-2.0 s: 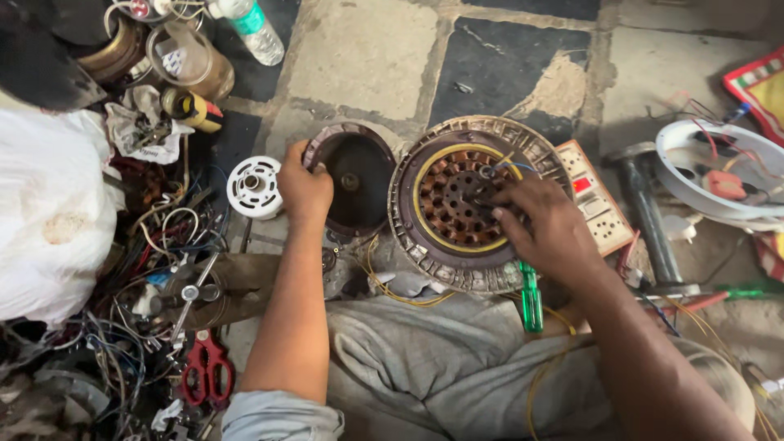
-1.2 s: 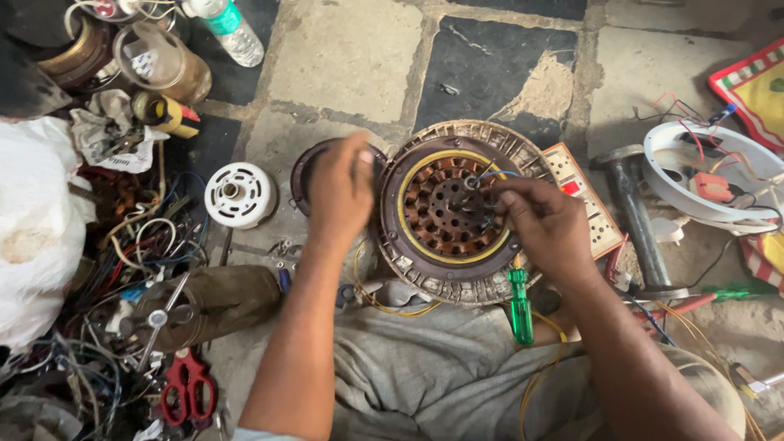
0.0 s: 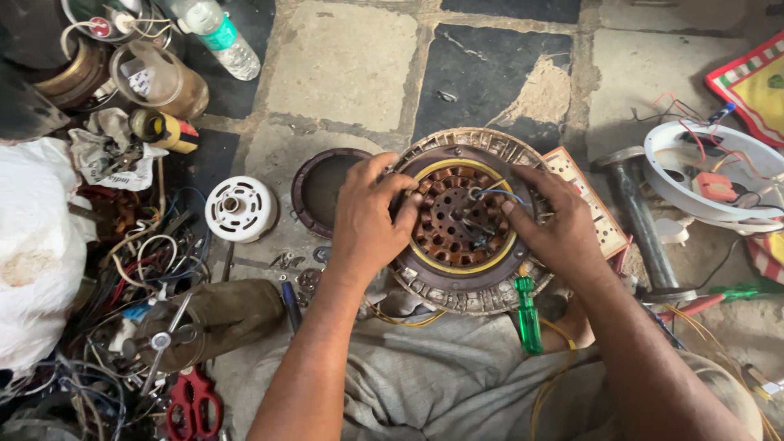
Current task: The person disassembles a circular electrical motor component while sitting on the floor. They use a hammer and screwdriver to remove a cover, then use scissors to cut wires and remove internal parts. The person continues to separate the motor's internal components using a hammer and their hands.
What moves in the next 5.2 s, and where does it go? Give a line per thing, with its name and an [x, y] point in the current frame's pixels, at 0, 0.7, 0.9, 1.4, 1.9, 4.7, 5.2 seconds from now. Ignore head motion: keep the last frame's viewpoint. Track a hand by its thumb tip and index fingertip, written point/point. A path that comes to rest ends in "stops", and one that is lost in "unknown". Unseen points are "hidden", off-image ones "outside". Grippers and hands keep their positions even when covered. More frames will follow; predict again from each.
motor housing with copper stator: [461, 216] [457, 211] [455, 211] [457, 213] [448, 215] [471, 188] [471, 188]
yellow metal ring: [461, 217] [457, 212] [455, 212] [457, 215] [448, 214] [470, 184] [470, 184]
red scissors: [192, 398] [192, 398] [192, 398] [192, 398] [192, 398] [214, 369] outside
left hand: [414, 199]/[411, 186] [432, 238]/[419, 180] [429, 231]/[416, 177] [424, 222]/[424, 173] [451, 241]/[461, 216] [224, 385]/[206, 390] outside
right hand: [507, 207]/[518, 167] [503, 204]/[513, 170] [474, 233]/[480, 209] [475, 231]/[478, 223] [490, 229]/[477, 220] unknown

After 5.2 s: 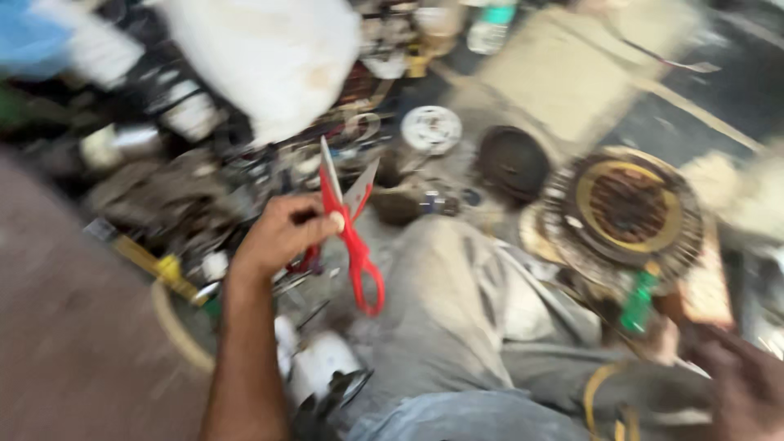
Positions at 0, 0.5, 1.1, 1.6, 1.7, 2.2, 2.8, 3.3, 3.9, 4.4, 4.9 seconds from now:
motor housing with copper stator: [627, 206] [627, 206] [627, 206] [617, 199] [616, 200] [617, 202] [623, 194] [628, 195] [633, 186] stops
red scissors: [349, 235] [621, 337] [643, 288] [638, 257] [634, 263] [643, 308] [597, 339] [573, 333] stops
left hand: [335, 229]/[333, 233] [607, 303]/[612, 313] [637, 205]/[643, 197] [638, 200]/[644, 194] [638, 200]/[643, 194] [637, 206]/[642, 198] [636, 207]/[637, 192] [608, 178]/[622, 166] [622, 181]/[626, 174] [612, 175]/[614, 173] [588, 179]/[596, 176]

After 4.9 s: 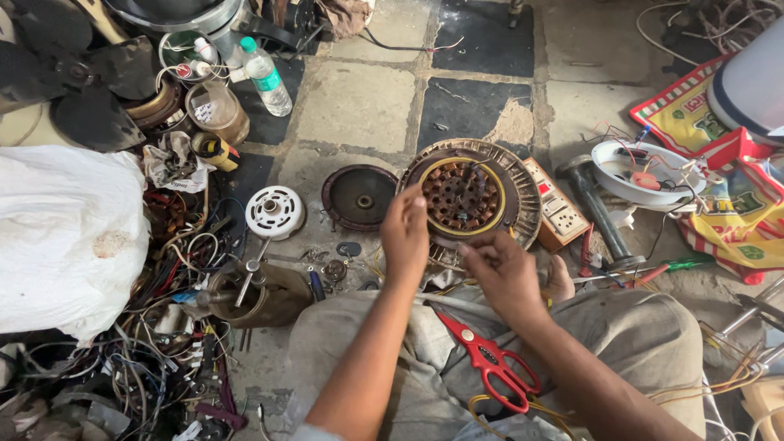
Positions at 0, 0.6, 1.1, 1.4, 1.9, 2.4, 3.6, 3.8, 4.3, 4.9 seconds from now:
motor housing with copper stator: [462, 196] [466, 196] [471, 187] [468, 184] [468, 186] [470, 179] [479, 172] [475, 180] [472, 191] [475, 194]
left hand: [422, 205]/[428, 197] [392, 232]/[383, 208] [492, 148]/[492, 138] [494, 159]/[496, 142] [496, 162]/[493, 145] [496, 155]/[497, 145] [476, 211]/[501, 192] [477, 208]/[499, 194] [479, 203]/[488, 191] [494, 232]/[455, 174]
right hand: [463, 254]/[466, 246] [453, 208]/[464, 195] [481, 207]/[479, 199] [481, 198]/[484, 191] [500, 211]/[483, 191] [517, 222]/[486, 217] outside outside [520, 230]/[524, 193] [505, 230]/[501, 199]

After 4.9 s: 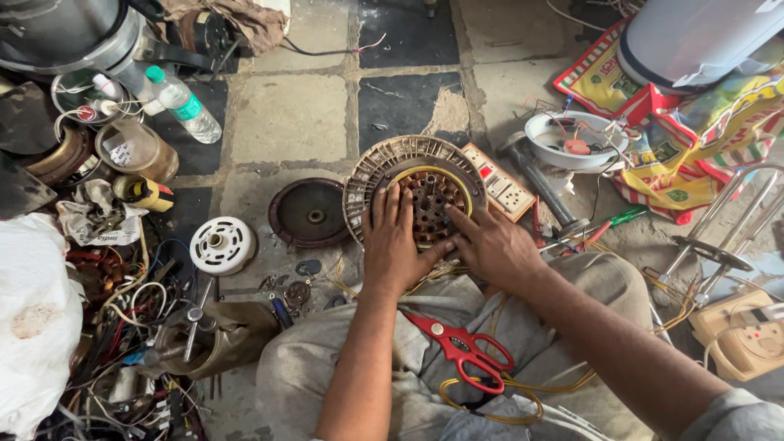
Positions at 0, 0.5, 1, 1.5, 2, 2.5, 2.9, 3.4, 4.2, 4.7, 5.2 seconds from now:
yellow metal ring: [429, 206] [433, 206] [437, 207] [438, 210] [429, 181] [266, 208] [310, 213] [314, 203] stops
left hand: [453, 245]/[404, 191] [454, 249]/[405, 191] [445, 256]/[395, 188] [442, 260]/[393, 181] [439, 239]/[383, 167] [234, 194]/[226, 189] [280, 208]/[270, 213] [339, 187]/[316, 169] [442, 203]/[431, 179] [437, 204]/[432, 185] [444, 184]/[425, 171]
right hand: [463, 241]/[454, 210] [519, 303]/[522, 301] [535, 205]/[532, 141] [468, 253]/[460, 172] [464, 236]/[466, 146] [512, 194]/[525, 153] [549, 213]/[556, 194] [553, 188]/[563, 173] [536, 202]/[541, 187] [533, 228]/[535, 205] [537, 197]/[545, 187]

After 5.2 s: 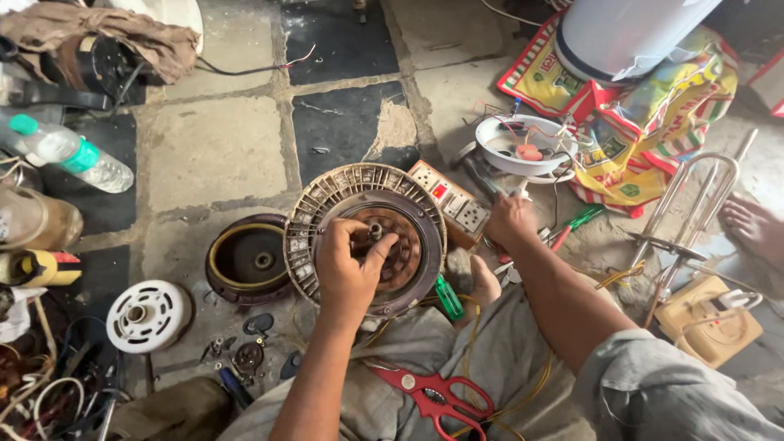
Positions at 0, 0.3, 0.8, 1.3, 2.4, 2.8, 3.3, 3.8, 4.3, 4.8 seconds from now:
motor housing with copper stator: [379, 249] [377, 247] [380, 254] [353, 238] [342, 237] [329, 246] [331, 243] [334, 254] [350, 248] [342, 253]
dumbbell-shaped metal hammer: [494, 196] [496, 194] [506, 189] [493, 341] [546, 279] [489, 320] [509, 310] [518, 295] [559, 274] [552, 310]
left hand: [392, 236]/[368, 225] [379, 235]/[377, 215] [396, 228]/[389, 230] [357, 215]/[360, 239] [350, 204]/[347, 235] [354, 207]/[359, 234] [340, 212]/[353, 243] [346, 219]/[353, 243] [361, 224]/[369, 247] [336, 207]/[353, 243]
right hand: [492, 214]/[498, 202] [494, 202]/[510, 191] [513, 212]/[520, 192] [498, 342]/[499, 351] [528, 291]/[546, 273] [495, 315]/[509, 287] [516, 311]/[533, 296] [523, 311]/[540, 283] [550, 285]/[561, 286] [540, 337]/[566, 309]

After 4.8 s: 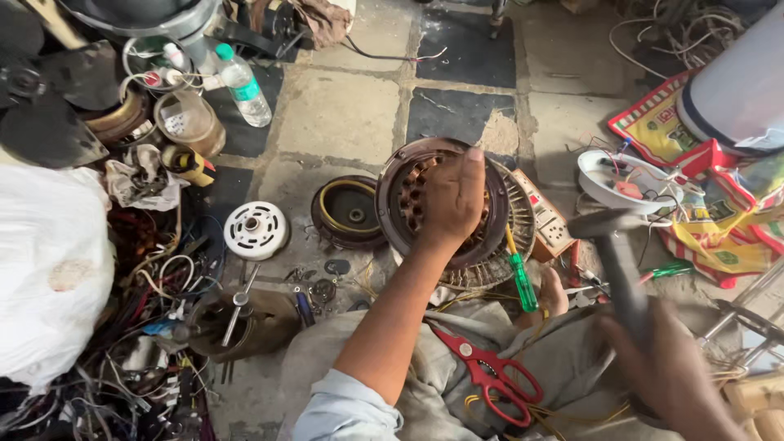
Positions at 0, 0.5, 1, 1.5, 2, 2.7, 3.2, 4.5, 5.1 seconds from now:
motor housing with copper stator: [442, 202] [436, 210] [442, 217] [436, 199] [420, 203] [426, 197] [402, 192] [462, 218] [450, 202]
dumbbell-shaped metal hammer: [630, 294] [652, 335] [579, 317] [648, 267] [673, 227] [619, 256] [542, 270] [676, 321] [666, 275]
left hand: [462, 151]/[464, 188] [448, 190]/[446, 178] [454, 167]/[450, 199] [445, 160]/[449, 194] [421, 163]/[428, 199] [418, 164]/[430, 194] [392, 161]/[411, 195] [483, 195]/[474, 193] [470, 165]/[467, 196]
right hand: [604, 331]/[637, 312] [636, 356]/[629, 348] [580, 327]/[575, 328] [636, 290]/[644, 292] [628, 277]/[648, 276] [596, 285]/[595, 278] [573, 296]/[579, 279] [661, 329]/[659, 330] [626, 317]/[614, 314]

